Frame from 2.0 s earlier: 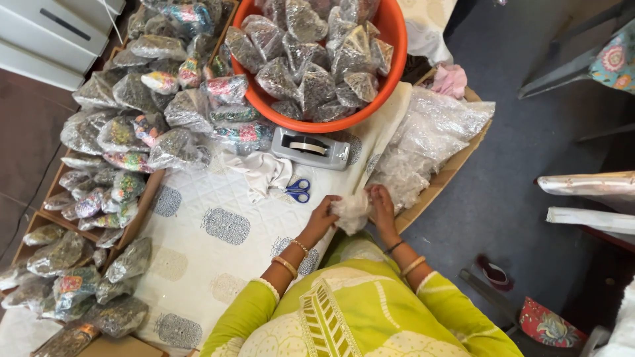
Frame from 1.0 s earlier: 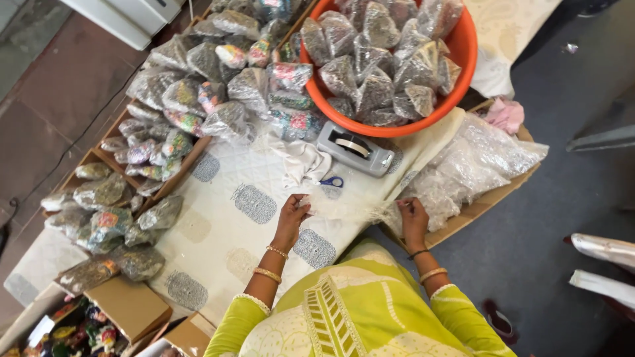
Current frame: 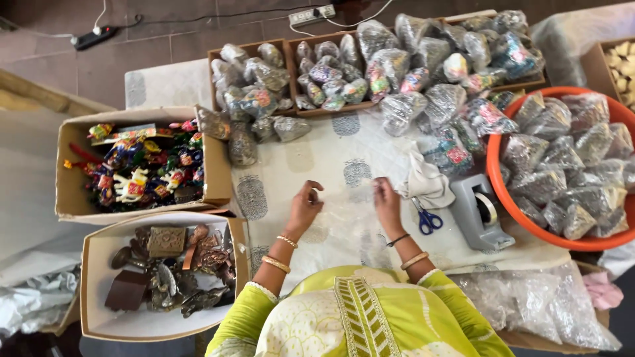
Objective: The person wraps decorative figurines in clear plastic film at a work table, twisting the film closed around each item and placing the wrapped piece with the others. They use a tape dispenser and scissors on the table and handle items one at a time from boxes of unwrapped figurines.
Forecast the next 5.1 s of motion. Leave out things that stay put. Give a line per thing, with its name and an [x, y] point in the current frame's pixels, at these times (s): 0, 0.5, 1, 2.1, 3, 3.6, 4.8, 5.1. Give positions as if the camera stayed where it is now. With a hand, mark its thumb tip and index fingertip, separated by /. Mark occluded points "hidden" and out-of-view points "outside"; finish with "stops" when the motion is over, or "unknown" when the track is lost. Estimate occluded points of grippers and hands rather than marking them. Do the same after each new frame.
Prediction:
clear plastic wrap sheet: [347, 203] [335, 183] [339, 197] [336, 193] [328, 187] [327, 193] [313, 178] [321, 187]
left hand: [324, 204]/[322, 190] [310, 192]/[294, 178] [329, 217]/[336, 206] [316, 194]/[313, 197] [317, 197]/[310, 199] [324, 204]/[321, 200] [294, 197]/[294, 190] [310, 197]/[310, 187]
right hand: [374, 186]/[371, 185] [362, 151]/[363, 154] [347, 180]/[344, 168] [340, 196]/[344, 168] [325, 164]/[326, 159] [312, 167]/[306, 166] [334, 143]/[338, 133] [325, 188]/[330, 164]

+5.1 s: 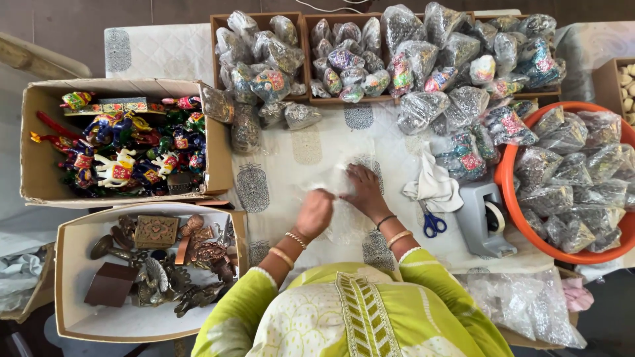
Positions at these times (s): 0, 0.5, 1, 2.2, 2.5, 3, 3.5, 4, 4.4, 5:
clear plastic wrap sheet: [337, 193] [341, 199] [345, 197] [344, 185] [343, 183] [341, 180] [341, 186] stops
left hand: [325, 202]/[328, 193] [322, 177]/[307, 153] [347, 201]/[342, 171] [344, 217]/[344, 186] [342, 220]/[343, 190] [336, 211]/[329, 181] [324, 187]/[311, 152] [332, 186]/[326, 159] [309, 182]/[293, 154] [326, 206]/[331, 177]
right hand: [340, 194]/[348, 169] [372, 200]/[377, 193] [374, 214]/[378, 210] [374, 177]/[375, 171] [334, 182]/[334, 161] [346, 158]/[355, 135] [375, 176]/[383, 158] [360, 221]/[372, 196] [376, 233]/[392, 205] [346, 213]/[347, 192]

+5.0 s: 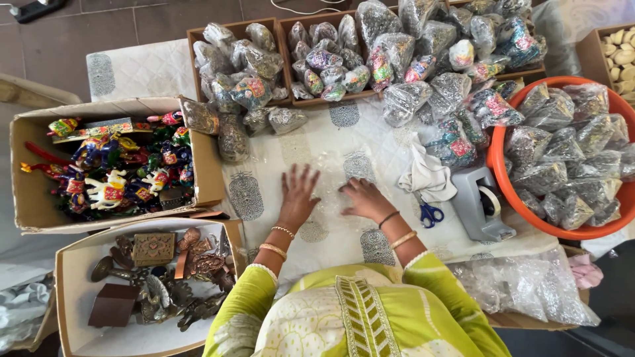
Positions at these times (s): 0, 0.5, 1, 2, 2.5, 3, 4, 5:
left hand: [321, 204]/[323, 175] [311, 209]/[292, 197] [303, 220]/[303, 220] [306, 215]/[298, 217] [307, 213]/[306, 212] [308, 215]/[306, 216] [337, 210]/[325, 173] [328, 190]/[323, 168]
right hand: [342, 209]/[340, 188] [330, 189]/[331, 163] [329, 189]/[331, 162] [329, 188]/[331, 162] [330, 188]/[332, 162] [330, 189]/[332, 162] [353, 180]/[355, 154] [341, 185]/[337, 168]

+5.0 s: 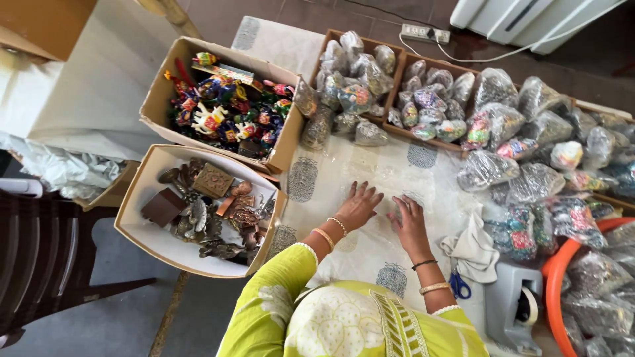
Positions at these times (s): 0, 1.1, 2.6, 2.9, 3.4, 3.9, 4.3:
black box base with painted sides: [232, 74] [232, 74] [209, 52] [223, 58] [350, 196] [365, 201] [362, 202]
left hand: [373, 214]/[380, 193] [234, 101]/[230, 89] [211, 46]/[206, 18] [214, 81]/[210, 59] [326, 221]/[329, 218] [351, 233]/[358, 229] [278, 116]/[280, 114]
right hand: [389, 215]/[394, 198] [392, 224]/[398, 205] [396, 227]/[403, 208] stops

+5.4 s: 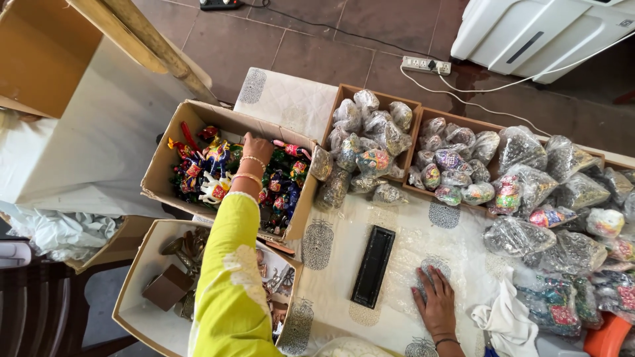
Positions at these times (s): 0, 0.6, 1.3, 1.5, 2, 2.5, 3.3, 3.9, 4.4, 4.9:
gold floral box lid with black interior: hidden [251, 148] [245, 143] [260, 136] [361, 250] [415, 299] [403, 293] [402, 289] [410, 277] [445, 297]
white cloth: [508, 317] [508, 317] [508, 317] [508, 317] [508, 317] [514, 321] [417, 283] [416, 285] [396, 317] [506, 301]
left hand: [265, 151]/[264, 153] [254, 143]/[261, 142] [241, 143]/[249, 137] [245, 146]/[243, 133] [347, 239]/[345, 224] [397, 275]/[411, 280] [394, 273]/[403, 276] [389, 273]/[400, 278] [394, 262]/[405, 266] [404, 276]/[408, 275]
right hand: [413, 288]/[419, 268] [413, 290]/[418, 270] [413, 288]/[419, 269] [415, 287]/[420, 269] [412, 283]/[418, 262] [489, 312]/[500, 301] [412, 302]/[418, 282] [414, 298]/[413, 289] [408, 338]/[414, 318] [501, 306]/[505, 295]

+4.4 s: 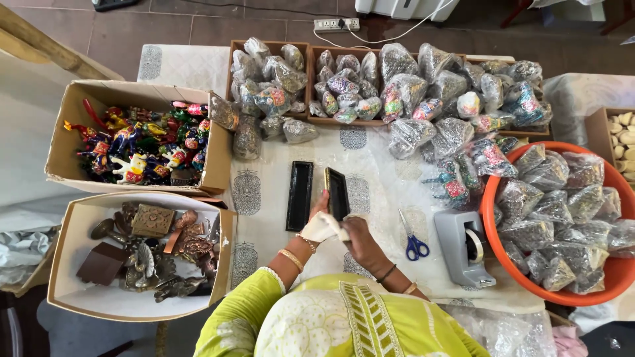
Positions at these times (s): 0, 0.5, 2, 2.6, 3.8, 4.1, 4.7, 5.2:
black box base with painted sides: [299, 196] [299, 196] [299, 197] [325, 193] [354, 204] [357, 202] [351, 202] [349, 197]
gold floral box lid with black interior: [337, 198] [362, 201] [372, 210] stops
white cloth: [322, 228] [411, 188] [379, 200] [368, 172] [354, 191] [346, 202] [383, 186] [373, 186]
left hand: [324, 192]/[336, 194] [330, 198]/[335, 196] [308, 210]/[284, 192] [320, 205]/[327, 192] [338, 230]/[339, 185] [339, 227]/[344, 187] [338, 208]/[348, 208] [332, 201]/[345, 200]
right hand: [339, 244]/[339, 225] [408, 194]/[411, 185] [376, 212]/[384, 201] [374, 194]/[377, 176] [355, 216]/[351, 211] [345, 219]/[343, 213] [363, 202]/[370, 187] [362, 212]/[364, 201]

